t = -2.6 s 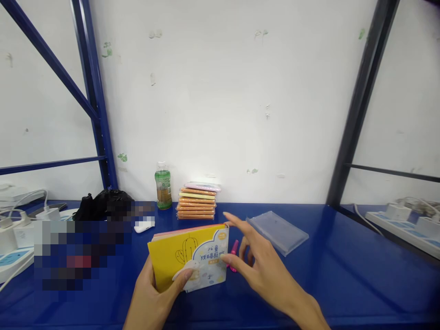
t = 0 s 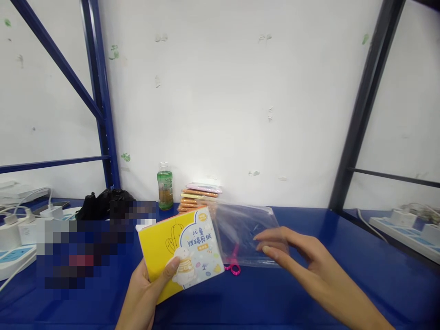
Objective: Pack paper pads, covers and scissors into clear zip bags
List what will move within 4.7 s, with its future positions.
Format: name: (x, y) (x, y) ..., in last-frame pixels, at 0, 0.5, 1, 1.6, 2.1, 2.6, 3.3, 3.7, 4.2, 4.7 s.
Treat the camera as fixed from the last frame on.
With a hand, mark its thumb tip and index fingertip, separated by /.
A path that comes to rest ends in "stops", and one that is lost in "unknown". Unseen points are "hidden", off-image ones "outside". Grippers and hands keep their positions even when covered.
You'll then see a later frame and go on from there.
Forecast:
yellow paper pad: (175, 253) (176, 251) (182, 256) (181, 257) (178, 257) (178, 256) (218, 225) (214, 228) (189, 239) (212, 244)
blue and white rabbit cover card: (198, 251) (196, 248) (201, 256) (201, 257) (200, 255) (203, 257) (217, 241) (209, 247) (183, 253) (209, 259)
pink scissors: (234, 262) (234, 262) (234, 262) (234, 262) (234, 262) (234, 262) (234, 262) (234, 262) (231, 262) (249, 252)
clear zip bag: (247, 236) (242, 242) (251, 246) (249, 245) (245, 244) (232, 246) (224, 241) (211, 238) (188, 243) (212, 247)
left hand: (184, 253)/(174, 243) (180, 251)/(173, 239) (183, 255)/(176, 240) (184, 258)/(175, 239) (183, 259)/(176, 241) (184, 263)/(177, 251) (186, 219)/(172, 190) (199, 223)/(189, 204) (185, 217)/(177, 202) (205, 221)/(195, 215)
right hand: (263, 248)/(253, 244) (259, 251)/(250, 246) (256, 244)/(242, 235) (252, 236)/(248, 221) (249, 238)/(246, 221) (239, 246)/(241, 218) (237, 237)/(232, 233) (228, 238)/(221, 228) (230, 275)/(220, 249) (254, 248)/(247, 249)

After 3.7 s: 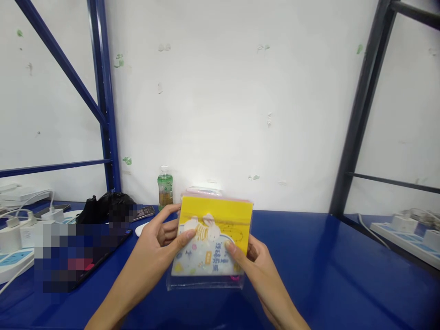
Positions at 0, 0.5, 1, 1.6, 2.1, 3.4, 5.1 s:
yellow paper pad: (213, 233) (188, 243) (211, 249) (230, 259) (239, 263) (238, 264) hidden
blue and white rabbit cover card: (208, 251) (183, 258) (209, 264) (227, 275) (235, 280) (230, 280) hidden
pink scissors: (235, 278) (231, 267) (248, 258) (272, 231) (258, 228) (252, 277) hidden
clear zip bag: (210, 243) (187, 247) (211, 251) (229, 260) (238, 266) (237, 267) hidden
left hand: (199, 227)/(189, 208) (185, 222)/(177, 207) (205, 225)/(195, 219) (220, 241)/(213, 226) (230, 247)/(221, 230) (222, 243)/(218, 236) (167, 206)/(162, 206)
right hand: (227, 242)/(221, 233) (229, 281)/(220, 254) (254, 253)/(247, 255) (288, 224)/(285, 220) (274, 233)/(265, 232) (266, 243)/(260, 236) unknown

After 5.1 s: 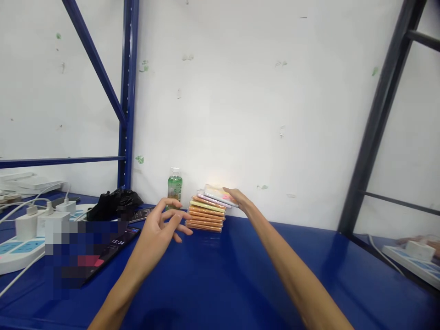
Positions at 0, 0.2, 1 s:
left hand: (187, 208)/(180, 207) (188, 208)/(181, 209) (190, 210)/(181, 218)

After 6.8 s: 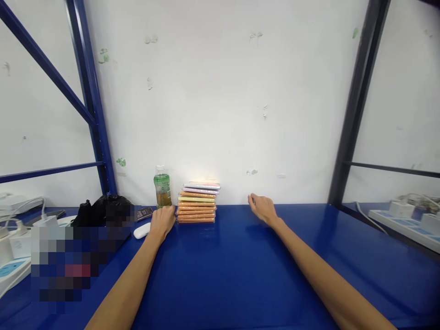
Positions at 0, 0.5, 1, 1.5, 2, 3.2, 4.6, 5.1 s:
yellow paper pad: (203, 182) (203, 182) (205, 184) (230, 185) (249, 226) hidden (261, 244) (261, 244)
blue and white rabbit cover card: hidden hidden hidden (234, 186) (253, 229) hidden (267, 205) (258, 211)
pink scissors: hidden hidden hidden (241, 175) (256, 209) hidden (276, 198) (273, 221)
clear zip bag: (203, 182) (203, 182) (205, 184) (230, 185) (250, 227) (284, 222) (315, 224) (315, 224)
right hand: (247, 202)/(249, 197) (213, 189)/(214, 187) (218, 187)/(219, 188) (248, 179)/(248, 178) (251, 197)/(248, 198) (279, 205)/(280, 202) (271, 193)/(271, 193) (263, 196)/(261, 197)

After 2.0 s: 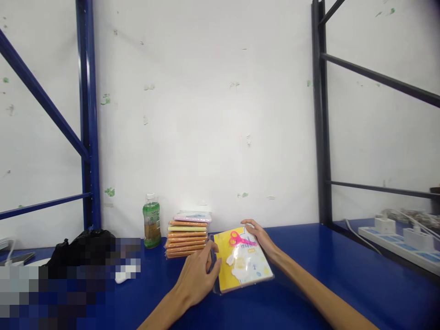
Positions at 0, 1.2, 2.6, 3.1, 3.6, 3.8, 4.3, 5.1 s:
yellow paper pad: (241, 258) hidden (241, 281) stops
blue and white rabbit cover card: (246, 260) hidden (260, 230) (252, 238) (268, 235) stops
pink scissors: (241, 240) hidden (263, 226) (260, 252) (250, 278) stops
clear zip bag: (241, 258) (276, 250) (287, 255) stops
light blue paper pad: hidden hidden hidden hidden hidden hidden (194, 214) (231, 257)
glossy clear zip bag: (192, 216) (192, 216) (192, 216) (192, 216) (192, 216) (192, 216) (194, 213) (236, 257)
right hand: (244, 223)/(241, 224) (273, 229)/(274, 226) (263, 216)/(264, 217) (255, 221)/(254, 222) (266, 221)/(268, 218) (254, 221)/(255, 220) (204, 213)/(203, 213) (235, 223)/(231, 231)

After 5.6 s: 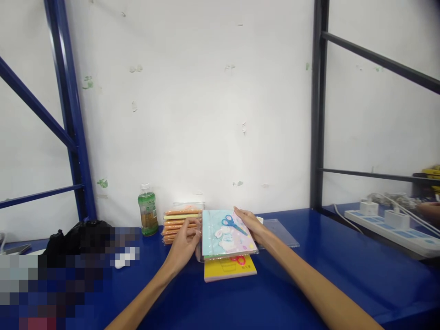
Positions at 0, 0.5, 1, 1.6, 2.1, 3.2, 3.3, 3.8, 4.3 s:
light blue paper pad: (225, 234) (228, 239) (224, 240) (219, 241) (218, 239) (211, 248) (211, 248) (204, 256) (179, 267)
pink and white cover card: (234, 238) (237, 242) (234, 242) (231, 242) (229, 239) (285, 274) (289, 277) stops
blue scissors: (232, 224) (232, 228) (229, 229) (230, 235) (241, 300) stops
glossy clear zip bag: (228, 235) (231, 239) (232, 239) (250, 230) (276, 230) stops
left hand: (204, 229)/(205, 229) (209, 236)/(211, 240) (211, 238)/(213, 242) (208, 238)/(210, 238) (206, 237)/(209, 240) (200, 230)/(203, 237) (199, 230)/(203, 236) (197, 228)/(203, 234) (172, 249)/(182, 251)

